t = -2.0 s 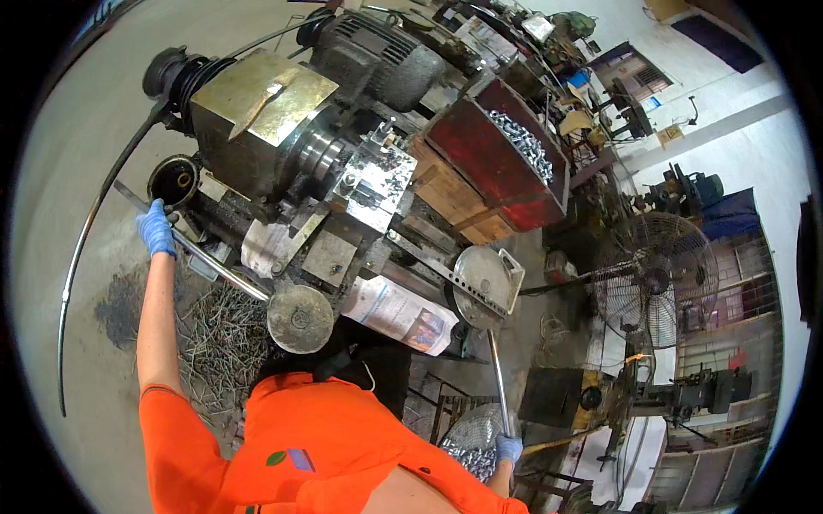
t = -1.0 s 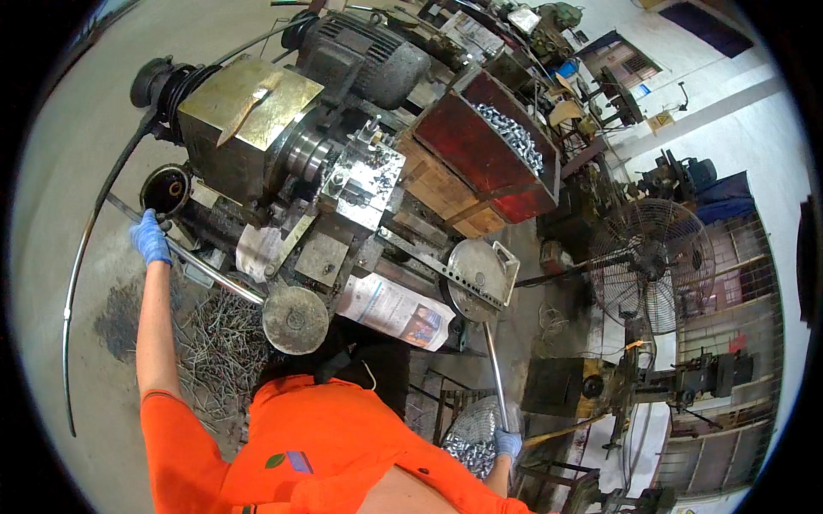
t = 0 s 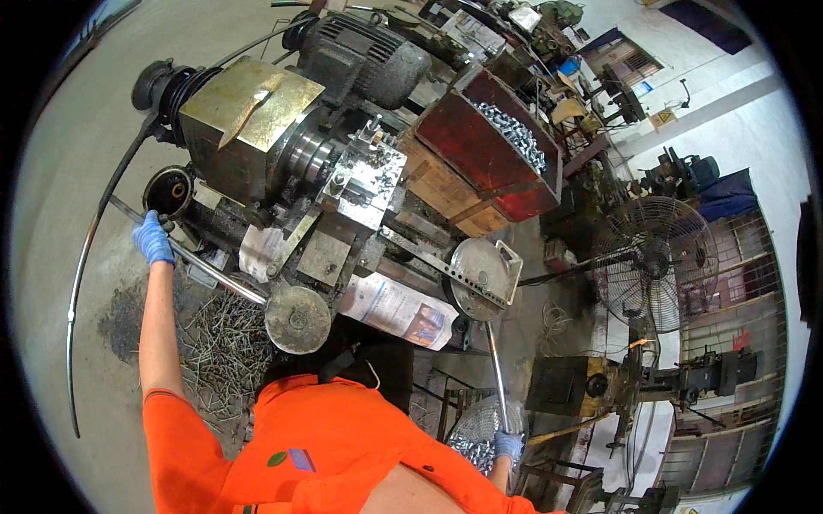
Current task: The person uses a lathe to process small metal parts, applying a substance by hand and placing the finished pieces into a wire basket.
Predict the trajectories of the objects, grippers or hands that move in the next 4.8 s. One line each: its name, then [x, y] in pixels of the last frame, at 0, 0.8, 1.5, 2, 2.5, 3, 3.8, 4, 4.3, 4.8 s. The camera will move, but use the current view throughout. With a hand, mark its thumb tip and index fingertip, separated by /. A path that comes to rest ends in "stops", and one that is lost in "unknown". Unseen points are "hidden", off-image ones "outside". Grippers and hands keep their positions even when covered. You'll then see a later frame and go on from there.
long steel collet lever: [87, 244] [87, 244] [87, 244] [87, 244] [87, 244] [87, 244] [87, 244] [91, 236] [118, 235] [112, 246]
steel carriage lever with large disc: [498, 378] [496, 380] [496, 383] [519, 354] [540, 323] stops
small metal part: hidden hidden hidden hidden hidden [301, 171] [298, 166] [298, 165] [297, 163] [396, 147]
left hand: [153, 209]/[157, 212] [154, 207]/[157, 210] [153, 208]/[157, 210] [148, 214]/[154, 217] [161, 243]/[164, 245] [212, 270]/[200, 266] [73, 226]/[73, 224] [84, 252]/[79, 268] [110, 267]/[107, 286] [118, 274]/[101, 265]
right hand: [500, 432]/[509, 436] [497, 433]/[505, 441] [494, 430]/[502, 439] [515, 354]/[526, 358] [484, 343]/[504, 340] [463, 363]/[469, 368] [302, 188]/[328, 173] [295, 189]/[318, 171] [295, 180]/[321, 174] [387, 150]/[409, 156]

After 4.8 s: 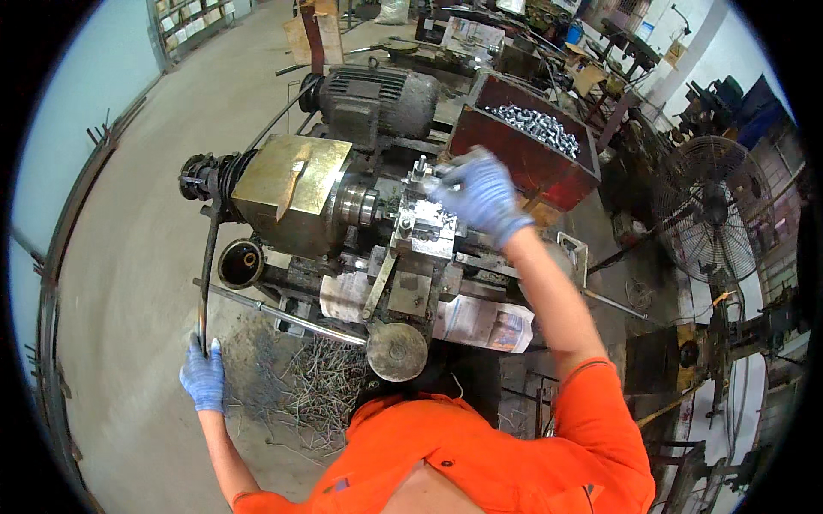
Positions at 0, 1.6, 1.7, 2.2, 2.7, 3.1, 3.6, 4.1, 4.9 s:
wooden-handled brush: [292, 181] [368, 229] [345, 202] [280, 169] [283, 182] stops
small metal part: hidden hidden hidden hidden [585, 423] [571, 400] [543, 358] [445, 292] [407, 246]
left hand: [212, 341]/[192, 336] [361, 238]/[359, 227] [333, 221]/[327, 209] [262, 193]/[248, 170] [209, 218]/[205, 221] [201, 239]/[195, 229] [414, 281]/[413, 283] [442, 297]/[458, 305] [266, 272]/[267, 262]
right hand: [428, 185]/[450, 183] [524, 332]/[531, 320] [530, 335]/[538, 325] [596, 394]/[596, 399] [591, 419]/[594, 423] [598, 412]/[593, 419] [546, 357]/[544, 354] [456, 337]/[457, 319] [399, 276]/[406, 259]

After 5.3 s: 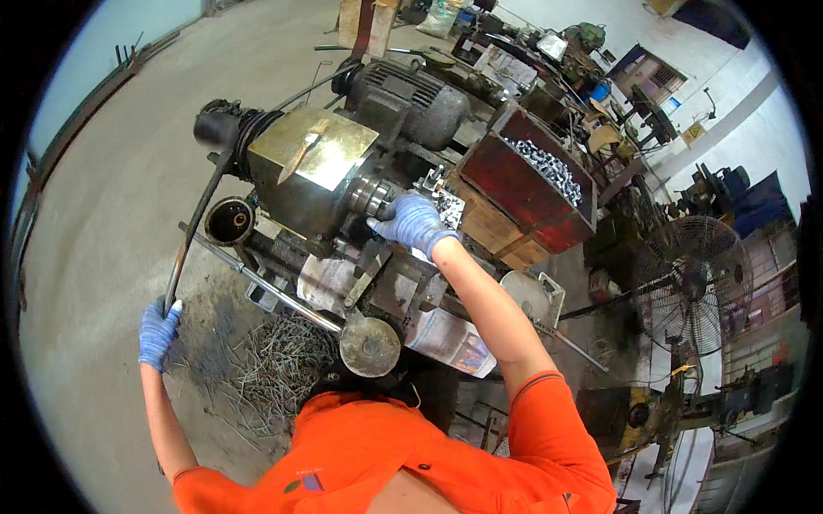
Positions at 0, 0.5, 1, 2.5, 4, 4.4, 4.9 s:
long steel collet lever: [172, 285] [171, 293] [134, 246] [148, 258] stops
steel carriage lever with large disc: [581, 352] [581, 352] [581, 352] [564, 386] [544, 407] [543, 410] [538, 421]
lathe tool block and slide: [441, 209] [441, 209] [441, 209] [413, 221] stops
left hand: [175, 302]/[172, 304] [175, 325]/[160, 323] [111, 270]/[109, 265] [204, 230]/[209, 245] [217, 237]/[223, 245] stops
right hand: [372, 225]/[396, 222] [365, 216]/[380, 205] [364, 220]/[390, 218] [562, 399]/[573, 400] [548, 464]/[554, 466] [546, 467]/[549, 472] [537, 469]/[547, 473]

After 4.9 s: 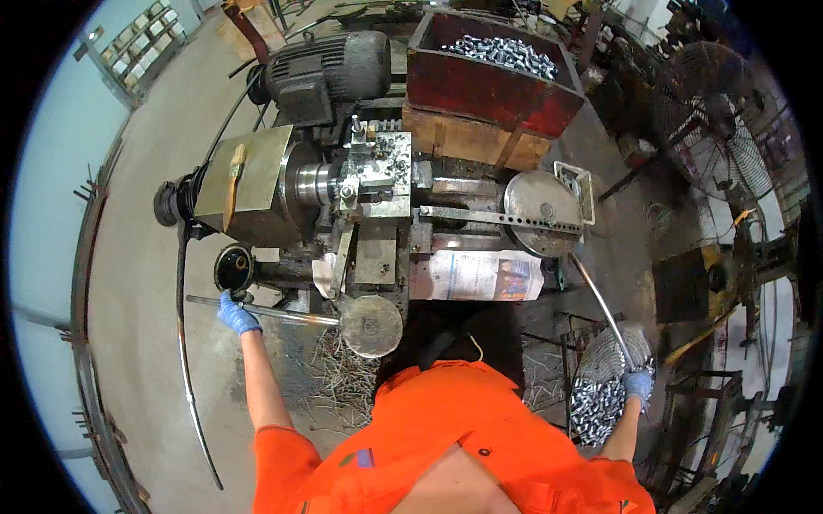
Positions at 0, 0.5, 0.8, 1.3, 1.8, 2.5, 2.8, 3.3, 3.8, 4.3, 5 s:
steel carriage lever with large disc: [612, 321] [608, 323] [607, 322] [606, 324] [605, 325] [603, 325] [604, 315] [617, 221] [625, 218] stops
lathe tool block and slide: [378, 176] [376, 176] [377, 175] [376, 176] [377, 176] [377, 175] [376, 174] [380, 175] [394, 171] stops
left hand: [226, 289]/[234, 288] [225, 290]/[233, 290] [224, 289]/[232, 288] [224, 289]/[232, 287] [224, 290]/[231, 288] [223, 291]/[232, 289] [222, 294]/[230, 292] [229, 295]/[240, 296] [278, 307]/[274, 298] [284, 309]/[290, 307] [197, 352]/[200, 366]
right hand: [627, 374]/[638, 375] [624, 377]/[636, 378] [624, 376]/[635, 380] [622, 380]/[634, 383] [619, 384]/[630, 385] [617, 376]/[628, 376] [603, 324]/[618, 317] [601, 222]/[622, 212] [549, 310]/[559, 309] [539, 297]/[550, 299] [329, 211]/[345, 186]

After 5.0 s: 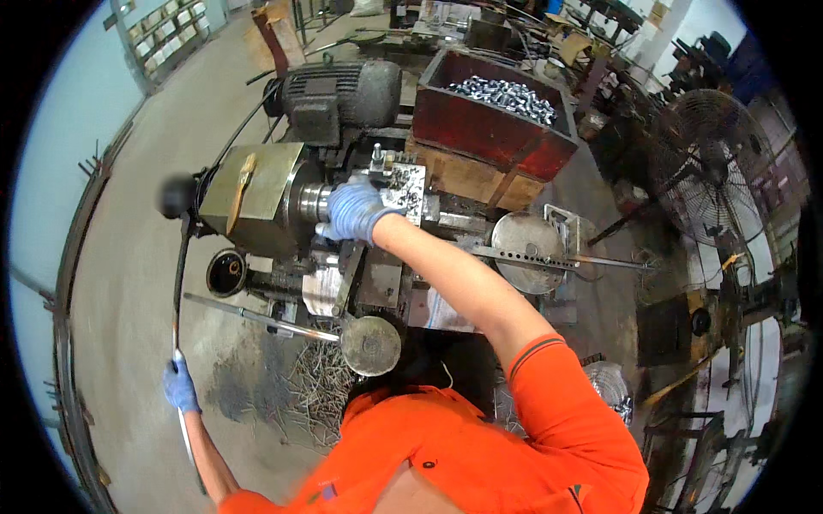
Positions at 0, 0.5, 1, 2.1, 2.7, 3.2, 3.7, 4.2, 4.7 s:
long steel collet lever: [176, 344] [187, 339] [183, 366] hidden hidden hidden hidden hidden hidden
left hand: [179, 353]/[179, 368] [199, 352]/[183, 348] [243, 222]/[225, 200] [216, 225]/[217, 214] [182, 228]/[179, 225] [219, 221]/[216, 216] [239, 238]/[233, 235] [262, 234]/[250, 237] [265, 253]/[253, 254]
right hand: [326, 233]/[343, 211] [324, 219]/[356, 208] [497, 188]/[507, 166] [560, 340]/[569, 338] [580, 482]/[572, 482] [581, 475]/[574, 470] [582, 459]/[585, 465] [588, 448]/[588, 452] [587, 405]/[594, 413]

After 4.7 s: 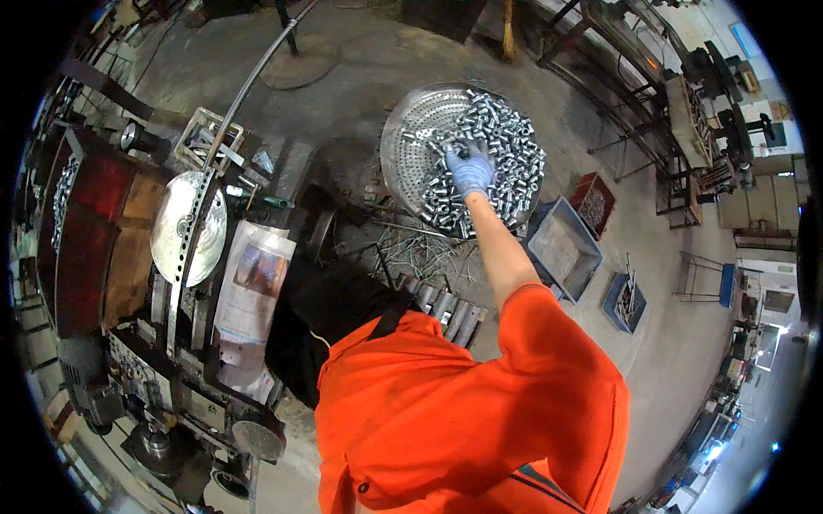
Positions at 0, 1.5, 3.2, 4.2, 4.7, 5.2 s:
small metal part: hidden hidden [425, 121] [158, 276] [154, 415] hidden
left hand: [188, 506]/[193, 505] [191, 495]/[189, 493] [210, 504]/[205, 500] outside outside outside
right hand: [448, 149]/[468, 141] [459, 154]/[469, 141] [417, 126]/[433, 112] [176, 285]/[164, 279] [170, 427]/[157, 407] [154, 448]/[153, 419]

